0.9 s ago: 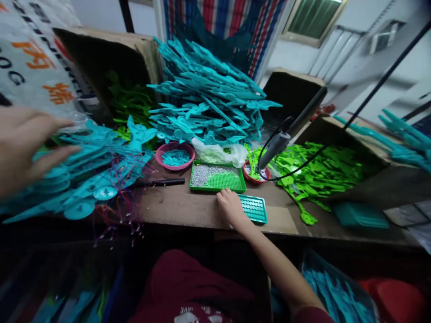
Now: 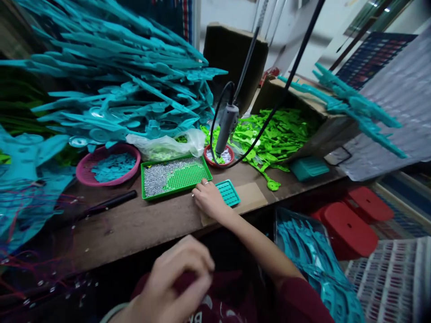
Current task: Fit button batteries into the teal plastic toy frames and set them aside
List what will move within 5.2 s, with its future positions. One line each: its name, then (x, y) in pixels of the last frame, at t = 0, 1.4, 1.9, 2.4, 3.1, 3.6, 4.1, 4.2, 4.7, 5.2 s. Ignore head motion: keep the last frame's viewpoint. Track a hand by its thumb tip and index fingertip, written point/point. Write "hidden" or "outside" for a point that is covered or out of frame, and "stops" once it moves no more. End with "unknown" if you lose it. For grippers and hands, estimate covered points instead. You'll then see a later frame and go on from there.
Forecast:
teal plastic toy bow frame: hidden hidden (336, 295) (344, 292) (252, 224) (246, 225) (251, 216) (246, 219) (249, 213) (266, 209)
left hand: (208, 270)/(210, 267) (240, 205)/(231, 185) (257, 255)/(273, 233) (288, 313)/(292, 306) (262, 244)/(271, 243) (257, 256)/(251, 235) (262, 245)/(259, 233) (253, 236)/(256, 232) (260, 234)/(258, 227) (268, 250)/(266, 226)
right hand: (194, 196)/(194, 196) (351, 250)/(348, 251) (325, 295)/(341, 288) (344, 298)/(332, 298) (281, 262)/(278, 249) (248, 179)/(242, 178) (280, 179)/(275, 182) (325, 201)/(319, 204) outside (248, 243)/(252, 239)

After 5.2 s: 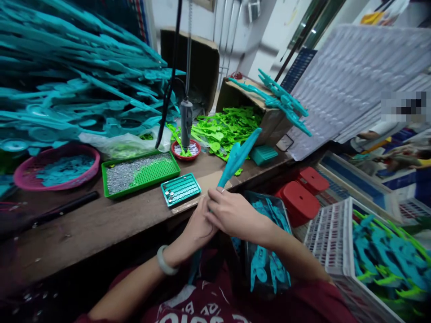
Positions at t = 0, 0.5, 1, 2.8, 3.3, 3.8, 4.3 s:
teal plastic toy bow frame: (221, 184) (197, 183) (192, 190) (150, 212) (140, 217) (143, 216) (144, 213)
left hand: (224, 216)/(222, 198) (210, 200)/(207, 194) (212, 219)/(210, 209) (173, 221)/(169, 210) (151, 239)/(147, 223) (142, 230)/(151, 223) (148, 230)/(151, 224)
right hand: (206, 213)/(211, 210) (256, 195)/(251, 196) (218, 214)/(214, 213) (194, 214)/(186, 211) (177, 228)/(176, 236) (172, 233)/(170, 239) (172, 228)/(170, 233)

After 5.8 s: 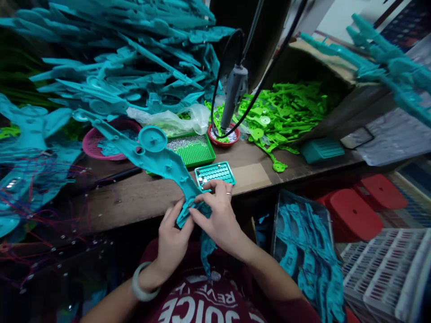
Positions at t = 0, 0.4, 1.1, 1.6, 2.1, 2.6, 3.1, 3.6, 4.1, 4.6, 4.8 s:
teal plastic toy bow frame: (189, 190) (192, 192) (191, 188) (193, 186) (194, 183) (175, 192) (156, 198) (147, 195) (142, 171) (148, 171) (153, 169)
left hand: (192, 213)/(190, 199) (195, 217)/(192, 201) (199, 207)/(194, 196) (200, 206)/(193, 195) (200, 206)/(195, 194) (184, 205)/(177, 197) (192, 220)/(198, 220) (184, 219)/(185, 219) (163, 203)/(175, 202) (176, 215)/(177, 192) (177, 213)/(177, 189)
right hand: (193, 209)/(194, 205) (195, 207)/(194, 208) (198, 179)/(198, 181) (201, 175)/(204, 177) (200, 178)/(195, 179) (299, 170)/(304, 166) (217, 170)/(217, 173) (201, 173)/(199, 176) (199, 173)/(199, 174) (178, 209)/(180, 211) (177, 212)/(179, 214)

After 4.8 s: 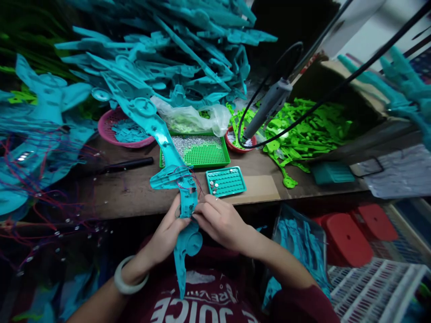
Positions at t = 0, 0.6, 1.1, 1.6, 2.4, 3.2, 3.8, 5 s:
teal plastic toy bow frame: (173, 165) (175, 166) (170, 165) (162, 159) (184, 168) outside hidden hidden
teal plastic toy bow frame: hidden hidden hidden hidden hidden hidden (296, 264) (299, 234)
silver button battery: (193, 214) (194, 213) (189, 213) (182, 205) hidden hidden hidden hidden
left hand: (191, 215)/(192, 189) (190, 203)/(196, 190) (191, 208)/(198, 199) (183, 188)/(190, 199) (189, 202)/(195, 211) outside (246, 282)/(242, 268) (307, 263)/(301, 252)
right hand: (195, 215)/(195, 216) (202, 213)/(196, 213) (219, 192)/(214, 188) (217, 187)/(216, 188) (190, 214)/(195, 220) unknown

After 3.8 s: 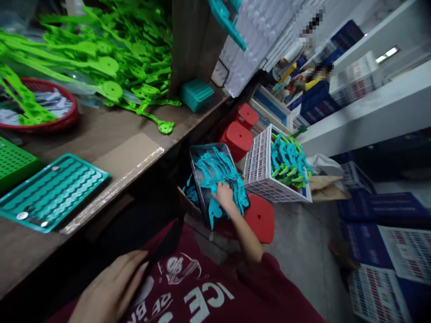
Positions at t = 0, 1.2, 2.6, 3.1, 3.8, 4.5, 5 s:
teal plastic toy bow frame: (215, 187) (178, 181) outside hidden hidden hidden hidden
left hand: (151, 271)/(153, 255) (186, 203)/(189, 192) outside/(32, 250) unknown
right hand: (214, 193)/(218, 186) (186, 214)/(193, 195) (247, 223)/(236, 203) (117, 260)/(101, 250) outside outside outside

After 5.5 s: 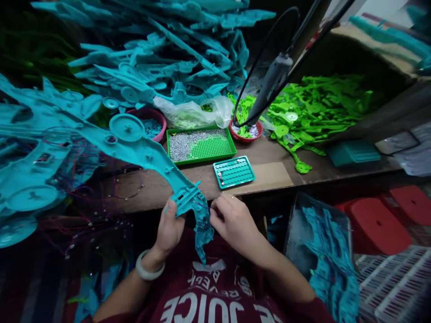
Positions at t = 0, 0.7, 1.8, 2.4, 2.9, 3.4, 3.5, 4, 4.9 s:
teal plastic toy bow frame: (181, 186) (195, 181) (207, 179) (229, 183) (216, 178) (192, 177) (189, 179) (186, 187) (165, 160)
left hand: (172, 198)/(187, 191) (197, 201)/(193, 190) (207, 198)/(201, 189) (230, 205)/(231, 198) (222, 192)/(229, 192) (201, 189)/(213, 196) (198, 189)/(212, 195) (214, 220)/(213, 211) (189, 177)/(197, 185)
right hand: (214, 208)/(213, 216) (211, 204)/(208, 206) (217, 182)/(217, 184) (243, 185)/(243, 184) (231, 177)/(230, 177) (294, 155)/(296, 160) (298, 161)/(302, 165) (230, 167)/(229, 169) (220, 173)/(220, 176)

